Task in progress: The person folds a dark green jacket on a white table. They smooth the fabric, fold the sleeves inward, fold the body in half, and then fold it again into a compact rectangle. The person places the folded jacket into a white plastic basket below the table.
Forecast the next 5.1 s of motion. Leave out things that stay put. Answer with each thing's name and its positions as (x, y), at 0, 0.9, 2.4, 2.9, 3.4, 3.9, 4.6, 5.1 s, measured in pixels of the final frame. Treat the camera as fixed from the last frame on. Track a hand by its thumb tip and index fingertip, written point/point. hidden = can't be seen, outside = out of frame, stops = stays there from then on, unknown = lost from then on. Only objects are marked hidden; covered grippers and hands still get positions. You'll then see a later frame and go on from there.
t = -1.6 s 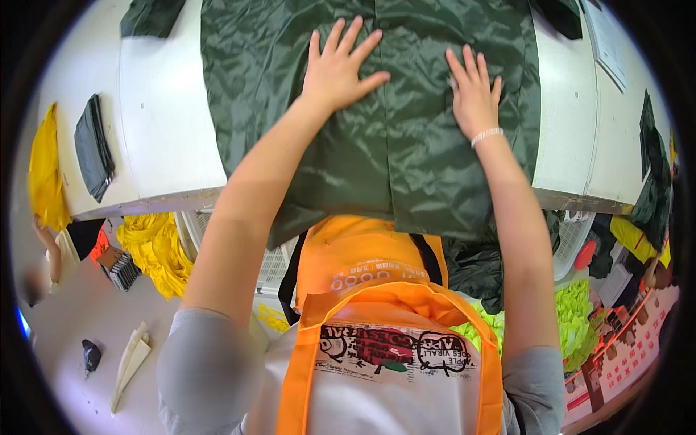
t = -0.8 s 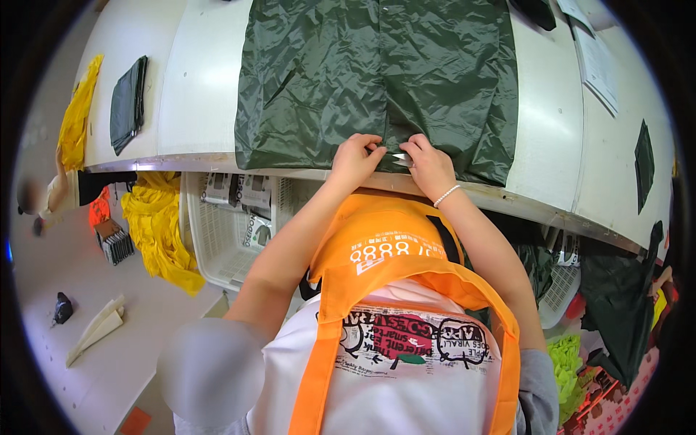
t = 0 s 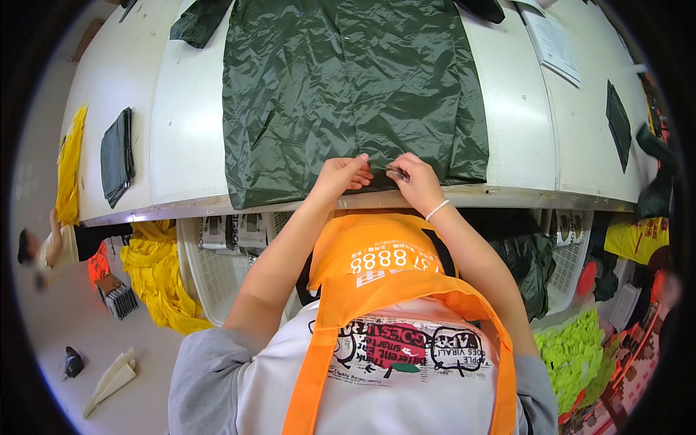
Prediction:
dark green jacket: (353, 87) (367, 51) (361, 57) stops
small pink thread snips: (396, 171) (450, 174) (443, 155) (455, 162) (471, 154) (456, 154) (450, 145) (458, 145)
left hand: (365, 156)/(368, 169) (423, 156)/(420, 165) (416, 133)/(418, 149) (415, 131)/(420, 147) (430, 142)/(429, 135) (419, 146)/(422, 137) (427, 140)/(428, 131) (427, 137)/(426, 129)
right hand: (393, 175)/(392, 168) (435, 162)/(436, 166) (431, 160)/(440, 149) (431, 158)/(439, 150) (444, 143)/(445, 140) (441, 143)/(443, 145) (448, 147)/(450, 148) (454, 150)/(457, 146)

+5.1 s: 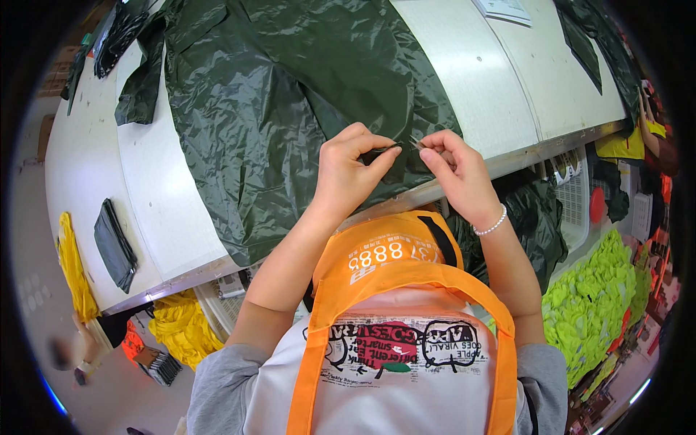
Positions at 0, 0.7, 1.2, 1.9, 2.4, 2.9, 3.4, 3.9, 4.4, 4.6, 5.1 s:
dark green jacket: (299, 100) (303, 86) (304, 120) (285, 140) (276, 146) (291, 119) (301, 82) (298, 73) (277, 48) (272, 30) (267, 27)
small pink thread snips: (425, 149) (422, 150) (385, 167) (338, 190) (328, 200) (349, 164) (540, 60) (529, 45) (517, 30) stops
left hand: (392, 153)/(388, 145) (393, 151)/(389, 145) (342, 187)/(327, 168) (299, 211)/(295, 209) (307, 215)/(304, 217) (328, 210)/(327, 209) (340, 221)/(331, 224) (396, 164)/(361, 123) (412, 190)/(382, 160) (350, 79)/(328, 68) (352, 72)/(320, 53)
right hand: (422, 156)/(424, 149) (412, 154)/(416, 146) (384, 143)/(391, 145) (336, 194)/(340, 182) (326, 205)/(332, 196) (337, 176)/(341, 160) (535, 65)/(538, 59) (501, 23)/(510, 14) (357, 40)/(349, 35) (372, 59)/(346, 58) outside

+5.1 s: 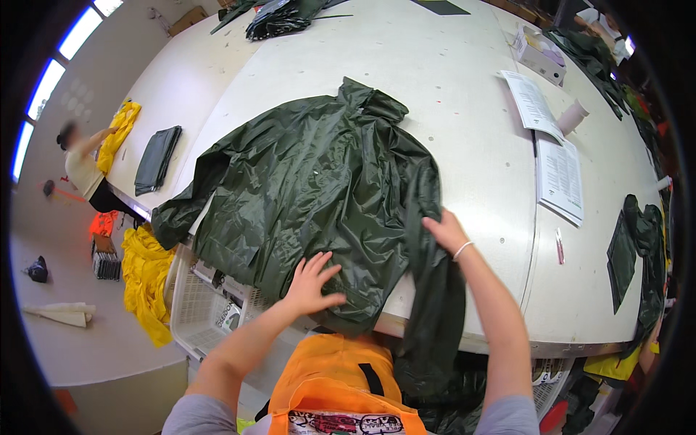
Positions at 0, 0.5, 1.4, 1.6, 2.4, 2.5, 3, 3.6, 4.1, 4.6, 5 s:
dark green jacket: (321, 207) (264, 284) (302, 375) (164, 283) (239, 242) (262, 241) (239, 219) (215, 222) (224, 233) (227, 256) (290, 266)
left hand: (341, 301)/(337, 264) (170, 338)/(172, 329) (117, 330)/(120, 326) (129, 299)/(135, 278) (164, 210)/(148, 221) (164, 207)/(144, 204) (178, 216)/(172, 201) (166, 207)/(168, 216) (172, 206)/(174, 211) (158, 226)/(149, 219) (208, 306)/(204, 290)
right hand: (423, 220)/(426, 209) (367, 251)/(365, 242) unknown

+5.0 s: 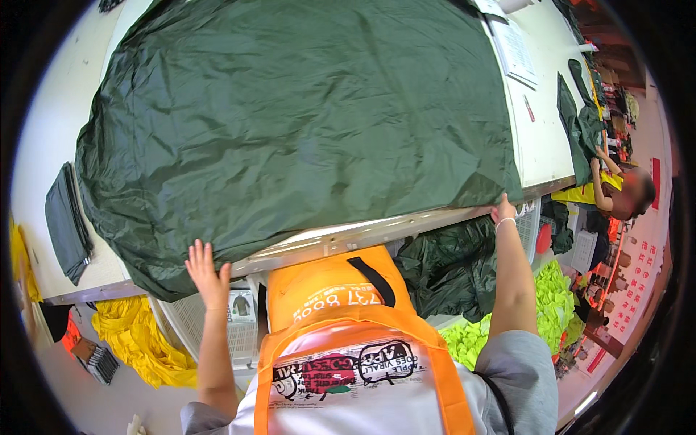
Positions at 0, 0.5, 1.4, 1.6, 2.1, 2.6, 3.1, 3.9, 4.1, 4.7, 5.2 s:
dark green jacket: (299, 125) (372, 118) (257, 152) (257, 153) (268, 145) (254, 105) (232, 118) (221, 125) (250, 112) (254, 111) (225, 124)
left hand: (225, 263)/(207, 244) (199, 287)/(196, 253) (160, 287)/(173, 288) (153, 303)/(166, 297) (134, 321)/(143, 314) (108, 252)/(99, 247) (126, 225)/(120, 220) (119, 217)/(115, 221) (122, 220)/(117, 219) (123, 216)/(120, 212) (125, 215)/(122, 212)
right hand: (502, 190)/(502, 200) (510, 172)/(519, 178) (471, 219)/(467, 204) (485, 219)/(486, 213) (512, 178)/(511, 179) (417, 72)/(414, 52) (263, 182)/(290, 182) (324, 156)/(314, 160) (329, 175)/(323, 170) (281, 153)/(284, 143) (301, 125)/(315, 132)

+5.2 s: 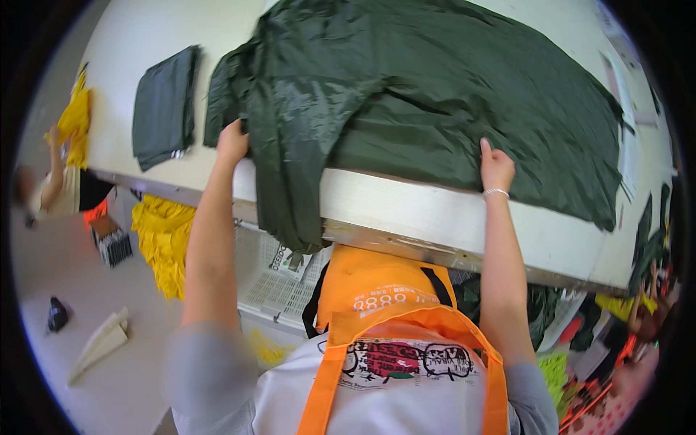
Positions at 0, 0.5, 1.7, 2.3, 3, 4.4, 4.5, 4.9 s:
dark green jacket: (419, 103) (408, 108) (443, 102) (440, 82) (456, 84) (472, 172) (460, 169) (415, 161)
left hand: (253, 128)/(246, 123) (257, 128)/(248, 127) (374, 106)/(379, 72) (323, 128)/(307, 86) (326, 10)/outside (290, 188)/(262, 174) (293, 184)/(260, 166) (310, 186)/(279, 164)
right hand: (482, 145)/(487, 156) (323, 262)/(339, 257) (561, 177)/(558, 179) (521, 150)/(525, 125) (558, 74)/(543, 33) (571, 242)/(574, 213) (583, 231)/(581, 211) (505, 70)/(500, 50)

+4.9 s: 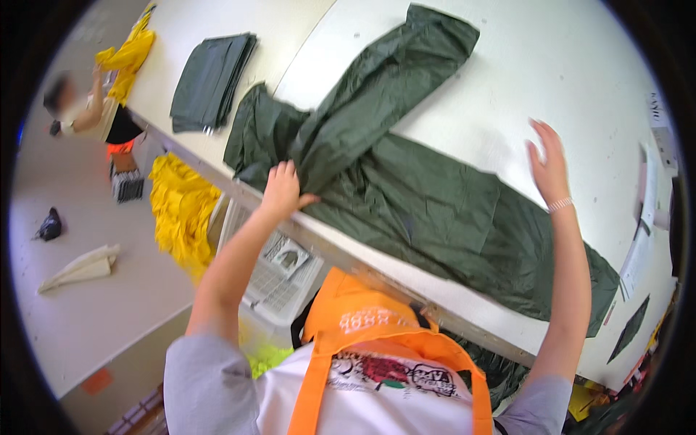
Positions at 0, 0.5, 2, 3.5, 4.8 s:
dark green jacket: (419, 207) (371, 178) (432, 214) (481, 230) (323, 161)
left hand: (316, 201)/(294, 171) (320, 206)/(312, 177) (337, 148)/(302, 117) (481, 231)/(481, 187) (442, 210)/(444, 193)
right hand: (531, 144)/(533, 123) (504, 28)/(515, 36) (577, 245)/(573, 253) (548, 317)/(545, 311) (335, 116)/(334, 99)

